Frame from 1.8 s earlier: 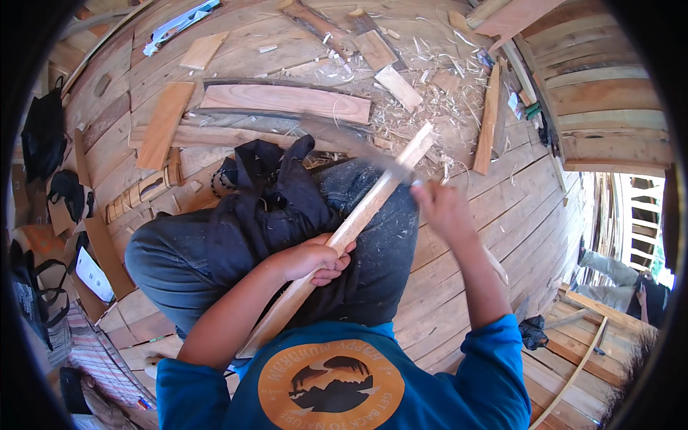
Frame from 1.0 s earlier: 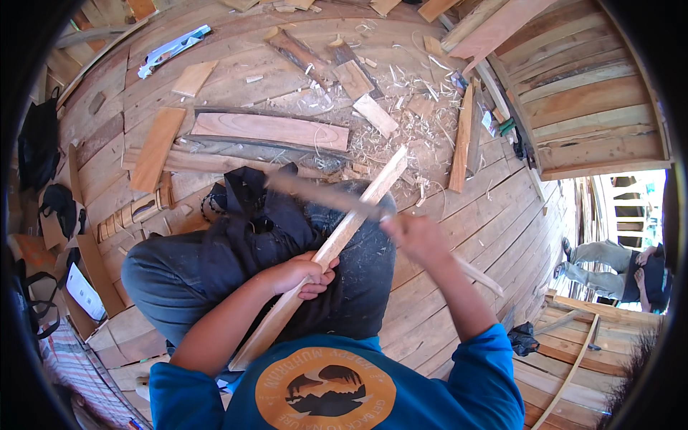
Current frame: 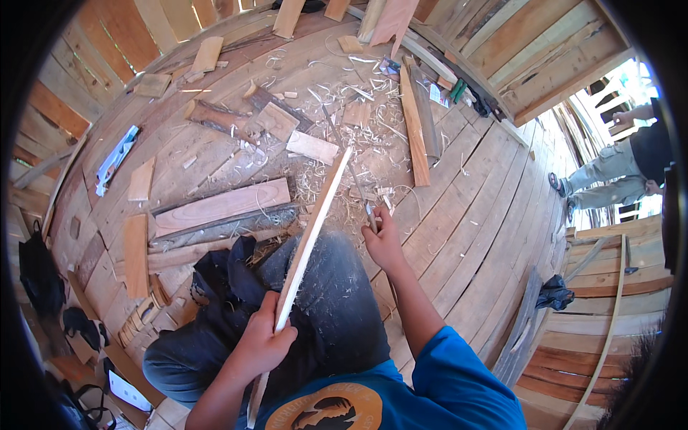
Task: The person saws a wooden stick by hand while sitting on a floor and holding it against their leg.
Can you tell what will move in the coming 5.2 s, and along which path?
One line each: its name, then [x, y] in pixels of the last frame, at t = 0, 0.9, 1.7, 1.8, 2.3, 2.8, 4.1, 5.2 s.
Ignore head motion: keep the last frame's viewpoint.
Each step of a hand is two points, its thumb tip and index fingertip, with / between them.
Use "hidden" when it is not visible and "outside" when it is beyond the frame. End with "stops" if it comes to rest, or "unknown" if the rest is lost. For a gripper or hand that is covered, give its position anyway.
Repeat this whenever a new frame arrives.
long pale wooden slat: [290, 285] [333, 260] [310, 325] [310, 326] [310, 329] [311, 328] [245, 293] [181, 232]
hand saw with long wooden handle: [365, 204] [413, 195] [357, 259] [356, 260] [387, 232] [374, 236] [354, 224] [294, 200]
left hand: [289, 326]/[286, 311] [315, 335]/[288, 315] [315, 354]/[300, 350] [315, 353]/[300, 349] [313, 358]/[301, 353] [314, 356]/[301, 350] [255, 319]/[247, 318] [188, 244]/[185, 237]
right hand: [360, 222]/[369, 222] [419, 215]/[384, 228] [371, 270]/[386, 276] [370, 268]/[389, 272] [389, 242]/[401, 257] [372, 245]/[391, 249] [352, 242]/[365, 240] [304, 213]/[312, 201]

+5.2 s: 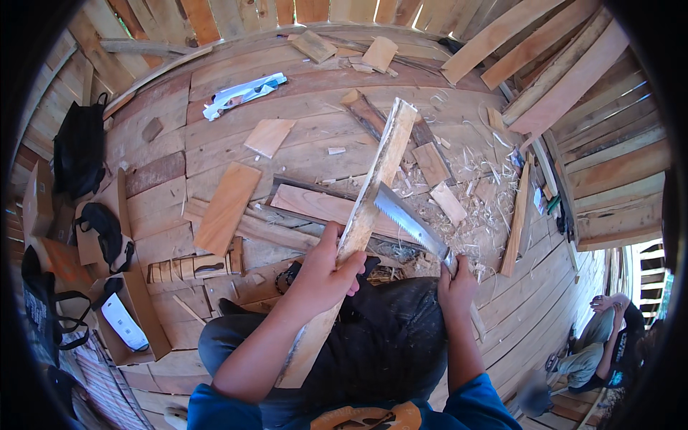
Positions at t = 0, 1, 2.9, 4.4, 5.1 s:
long pale wooden slat: [355, 236] [376, 245] [384, 279] [375, 267] [363, 253]
hand saw with long wooden handle: [441, 250] [448, 254] [409, 262] [400, 242] [381, 242]
left hand: [362, 254]/[353, 242] [381, 262]/[368, 241] [385, 304]/[381, 275] [374, 295]/[371, 256] [365, 284]/[358, 252]
right hand: [444, 266]/[454, 259] [446, 263]/[454, 260] [419, 273]/[440, 270] [410, 248]/[430, 240] [394, 250]/[415, 239]

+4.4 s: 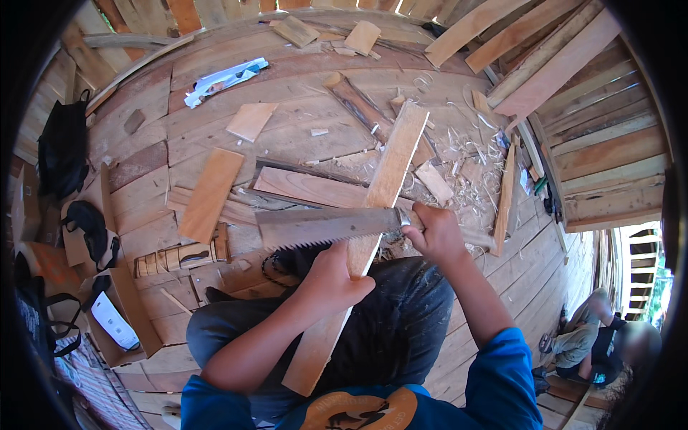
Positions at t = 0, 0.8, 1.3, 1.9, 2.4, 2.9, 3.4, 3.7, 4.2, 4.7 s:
long pale wooden slat: [362, 245] [349, 232] [346, 233] [354, 234] [360, 249] [361, 245] [355, 239] [363, 239] [421, 236] [415, 225]
hand saw with long wooden handle: [387, 219] [368, 220] [404, 182] [394, 194] [391, 216] [401, 202] [396, 197] [368, 206] [465, 188] [445, 247]
left hand: [363, 274]/[358, 234] [353, 264]/[345, 231] [351, 262]/[339, 223] [356, 268]/[346, 234] [360, 282]/[351, 244] [361, 281]/[348, 244] [362, 271]/[354, 233] [372, 273]/[357, 230] [399, 310]/[373, 265] [382, 257]/[376, 264]
right hand: [398, 225]/[417, 217] [382, 228]/[403, 217] [408, 192]/[431, 188] [402, 215]/[423, 204] [412, 211]/[428, 198] [420, 195]/[433, 187] [404, 209]/[412, 209] [371, 229]/[382, 226] [442, 209]/[448, 231] [442, 266]/[449, 274]

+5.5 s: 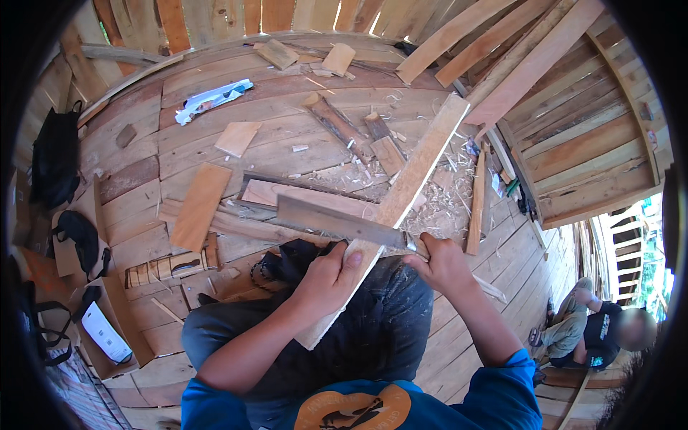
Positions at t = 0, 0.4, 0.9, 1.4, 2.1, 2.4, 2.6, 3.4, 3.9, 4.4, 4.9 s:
long pale wooden slat: [387, 220] [405, 226] [410, 227] [410, 226] [420, 234] [410, 228] [409, 227] [345, 215] [336, 208] [362, 188] [365, 202]
hand saw with long wooden handle: [398, 239] [475, 196] [466, 182] [475, 190] [513, 169] [467, 186] [504, 169] [430, 239] stops
left hand: [358, 253]/[352, 255] [369, 263]/[356, 265] [372, 271]/[358, 273] [374, 279]/[357, 278] [383, 282]/[380, 283] [373, 276]/[373, 278] [374, 268]/[368, 270] [348, 229]/[347, 248] [352, 238]/[347, 232] [359, 255]/[349, 222] [358, 258]/[351, 241]
right hand: [407, 253]/[430, 248] [468, 213]/[477, 218] [477, 199]/[482, 200] [484, 204]/[488, 206] [501, 181]/[503, 188] [472, 193]/[476, 201] [493, 189]/[496, 200] [414, 260]/[425, 273] stops

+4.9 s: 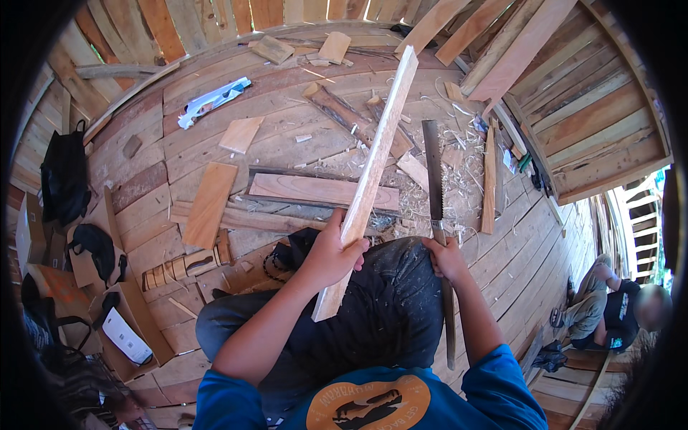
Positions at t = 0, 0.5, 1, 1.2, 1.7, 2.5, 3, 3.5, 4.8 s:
long pale wooden slat: [368, 185] [375, 186] [374, 191] [382, 192] [383, 198] [388, 240] [403, 255] [402, 258] [334, 164]
hand saw with long wooden handle: [436, 219] [436, 219] [435, 219] [435, 219] [433, 219] [436, 220] [434, 221] [430, 222] [337, 198]
left hand: [365, 242]/[357, 225] [360, 232]/[347, 232] [363, 245]/[341, 217] [360, 247]/[341, 216] [353, 249]/[339, 221] [367, 269]/[364, 253] [380, 292]/[386, 267] [366, 299]/[353, 285] [322, 238]/[316, 218]
right hand: [424, 239]/[433, 253] [424, 240]/[435, 252] [423, 240]/[433, 252] [423, 239]/[434, 252] [422, 239]/[431, 252] [423, 238]/[434, 251] [425, 232]/[426, 251] [420, 241]/[424, 256] [360, 195]/[370, 193]

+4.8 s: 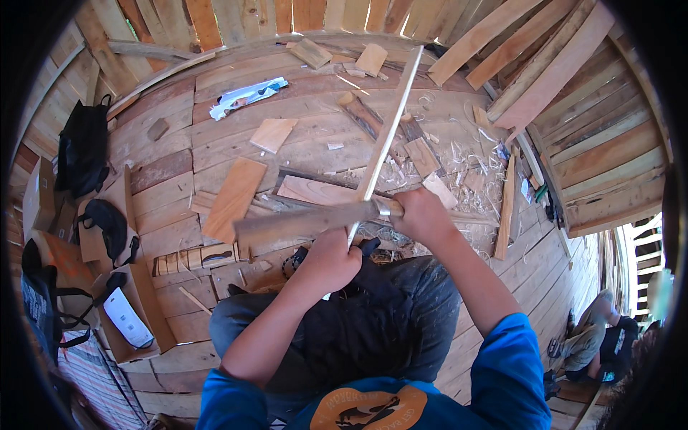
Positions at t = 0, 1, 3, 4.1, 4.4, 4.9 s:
long pale wooden slat: [371, 177] [365, 169] [387, 183] [379, 182] [383, 187] [367, 181]
hand saw with long wooden handle: [368, 211] [375, 198] [448, 135] [402, 163] [423, 147] [389, 162]
left hand: [351, 248]/[346, 227] [350, 246]/[347, 228] [363, 264]/[351, 241] [358, 259]/[343, 227] [357, 258]/[346, 228] [347, 253]/[333, 223]
right hand: [391, 211]/[400, 209] [405, 195]/[409, 190] [444, 150]/[449, 156] [425, 172]/[430, 176] [443, 160]/[447, 160] [413, 171]/[417, 173]

